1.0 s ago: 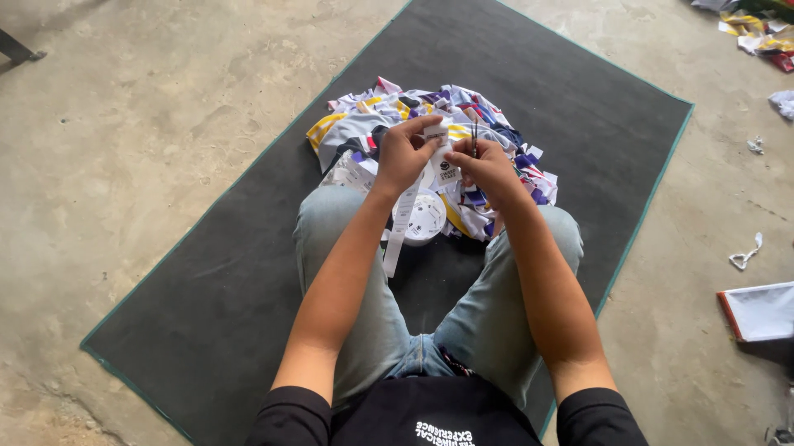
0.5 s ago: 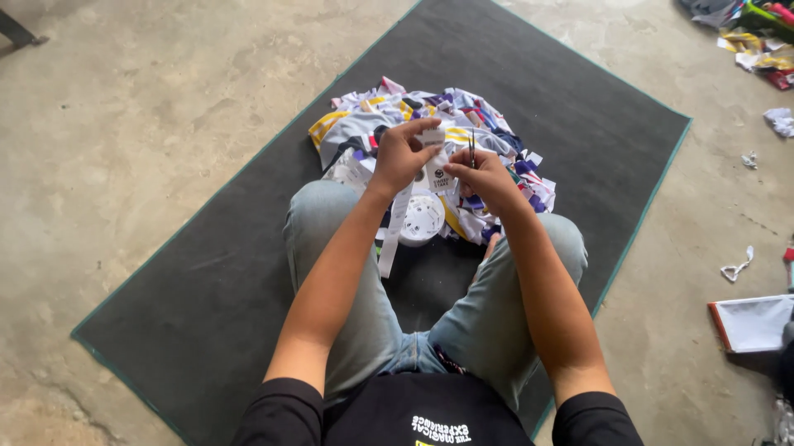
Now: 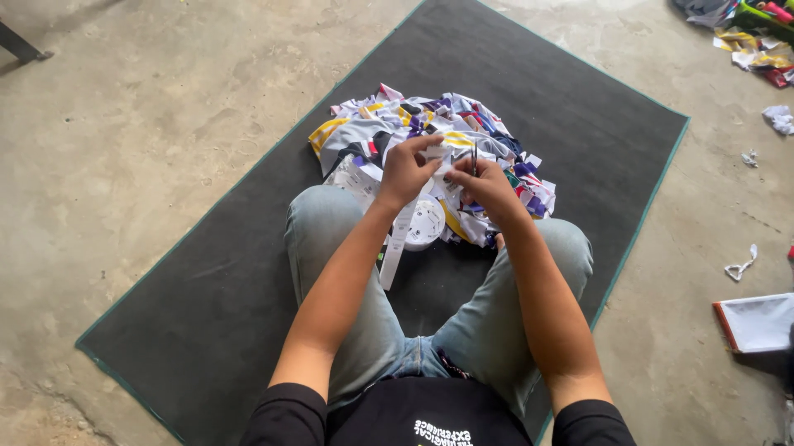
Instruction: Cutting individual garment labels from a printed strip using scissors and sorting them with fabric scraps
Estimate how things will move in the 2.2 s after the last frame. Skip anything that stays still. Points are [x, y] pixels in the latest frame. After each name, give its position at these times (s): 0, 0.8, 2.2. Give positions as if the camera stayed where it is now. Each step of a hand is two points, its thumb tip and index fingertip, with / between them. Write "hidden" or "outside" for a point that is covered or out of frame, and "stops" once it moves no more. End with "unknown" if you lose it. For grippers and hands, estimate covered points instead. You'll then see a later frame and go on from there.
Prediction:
white printed label strip: [422, 188] [423, 184] [447, 211]
left hand: [440, 161]/[444, 136] [430, 157]/[431, 127] [448, 174]/[449, 159]

